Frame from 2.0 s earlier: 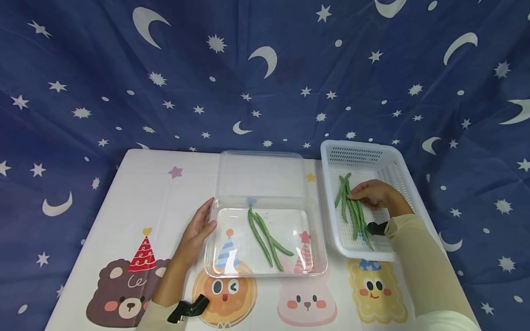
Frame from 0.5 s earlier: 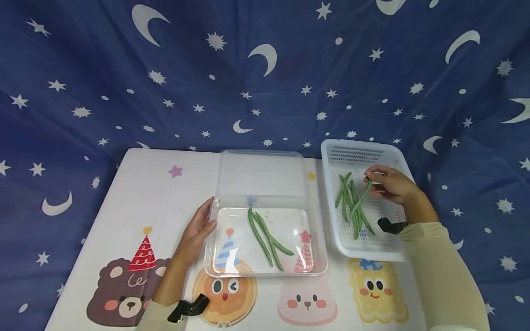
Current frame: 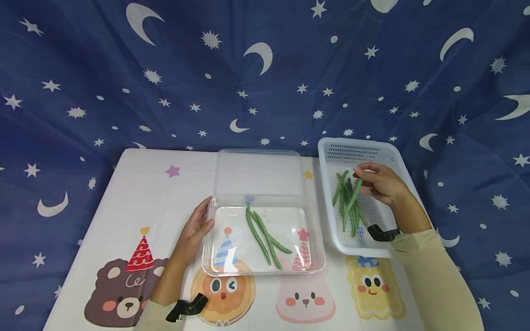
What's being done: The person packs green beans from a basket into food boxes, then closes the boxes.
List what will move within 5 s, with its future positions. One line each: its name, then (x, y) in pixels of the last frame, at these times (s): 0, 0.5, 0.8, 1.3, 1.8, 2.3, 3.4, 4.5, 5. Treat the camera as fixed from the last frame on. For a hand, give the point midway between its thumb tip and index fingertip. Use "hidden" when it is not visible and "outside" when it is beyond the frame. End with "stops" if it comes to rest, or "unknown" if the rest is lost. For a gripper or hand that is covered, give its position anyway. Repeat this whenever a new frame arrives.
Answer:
green bean: (353, 200) (337, 200) (323, 196) (321, 201) (311, 212) (309, 220) (293, 229) stops
right hand: (355, 170) (347, 172) (339, 173) (324, 172) (306, 186) (299, 195) (285, 206) stops

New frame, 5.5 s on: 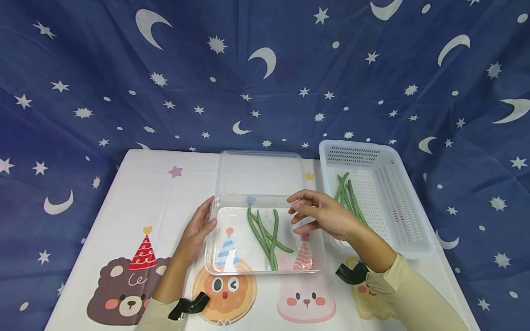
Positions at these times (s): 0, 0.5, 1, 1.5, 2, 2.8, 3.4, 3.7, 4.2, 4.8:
right hand: (289, 205) (314, 185) (341, 168) (353, 165) (355, 173) (350, 184) (346, 190) (347, 190) (348, 188) (351, 174)

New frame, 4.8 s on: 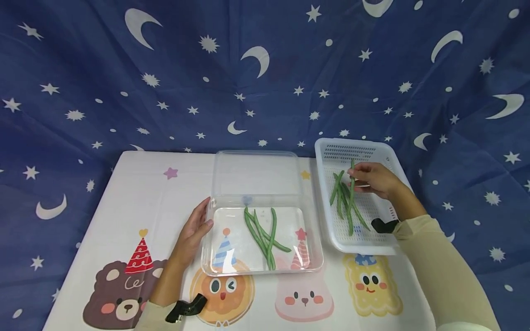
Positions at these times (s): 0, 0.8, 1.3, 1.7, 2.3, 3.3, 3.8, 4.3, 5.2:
green bean: (351, 196) (338, 184) (332, 185) (324, 190) (313, 197) (295, 210) (287, 216) (285, 218) (275, 234)
right hand: (347, 173) (336, 169) (326, 172) (317, 180) (308, 188) (288, 199) (280, 203) (281, 206) (298, 205)

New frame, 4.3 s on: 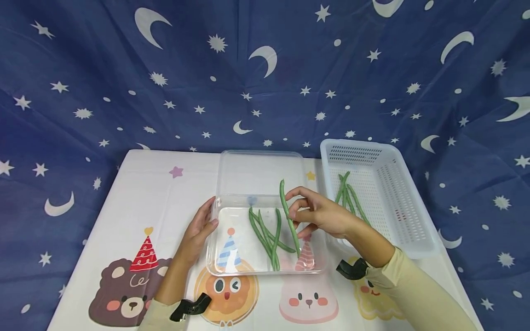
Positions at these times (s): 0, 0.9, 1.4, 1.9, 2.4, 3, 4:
green bean: (290, 219) (280, 235) stops
right hand: (287, 207) (304, 206) (339, 174) (352, 173) (356, 184) (353, 195) (352, 197)

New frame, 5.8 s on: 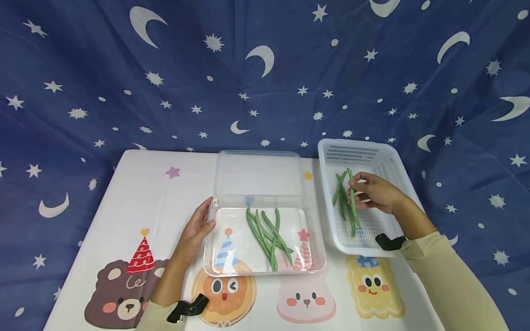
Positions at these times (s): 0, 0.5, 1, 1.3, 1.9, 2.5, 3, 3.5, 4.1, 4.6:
green bean: (353, 200) (346, 199) (335, 205) (328, 208) (315, 212) (301, 217) (294, 220) (291, 220) (260, 238) (260, 238)
right hand: (349, 184) (343, 186) (332, 192) (324, 193) (311, 196) (297, 201) (289, 205) (285, 206) (288, 207) (322, 185)

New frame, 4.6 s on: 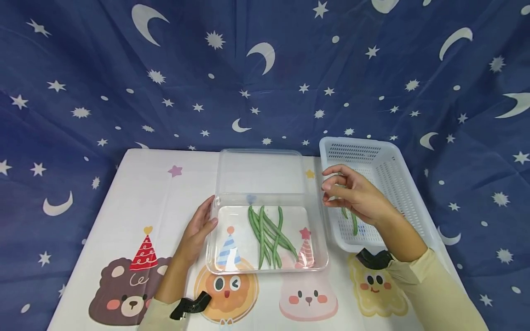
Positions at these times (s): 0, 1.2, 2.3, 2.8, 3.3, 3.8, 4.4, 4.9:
green bean: (340, 185) (340, 185) (341, 187) (342, 186) (348, 184) (344, 185) (329, 194) (317, 202)
right hand: (323, 182) (344, 174) (340, 180) (344, 178) (349, 170) (341, 170) (324, 178) (314, 188)

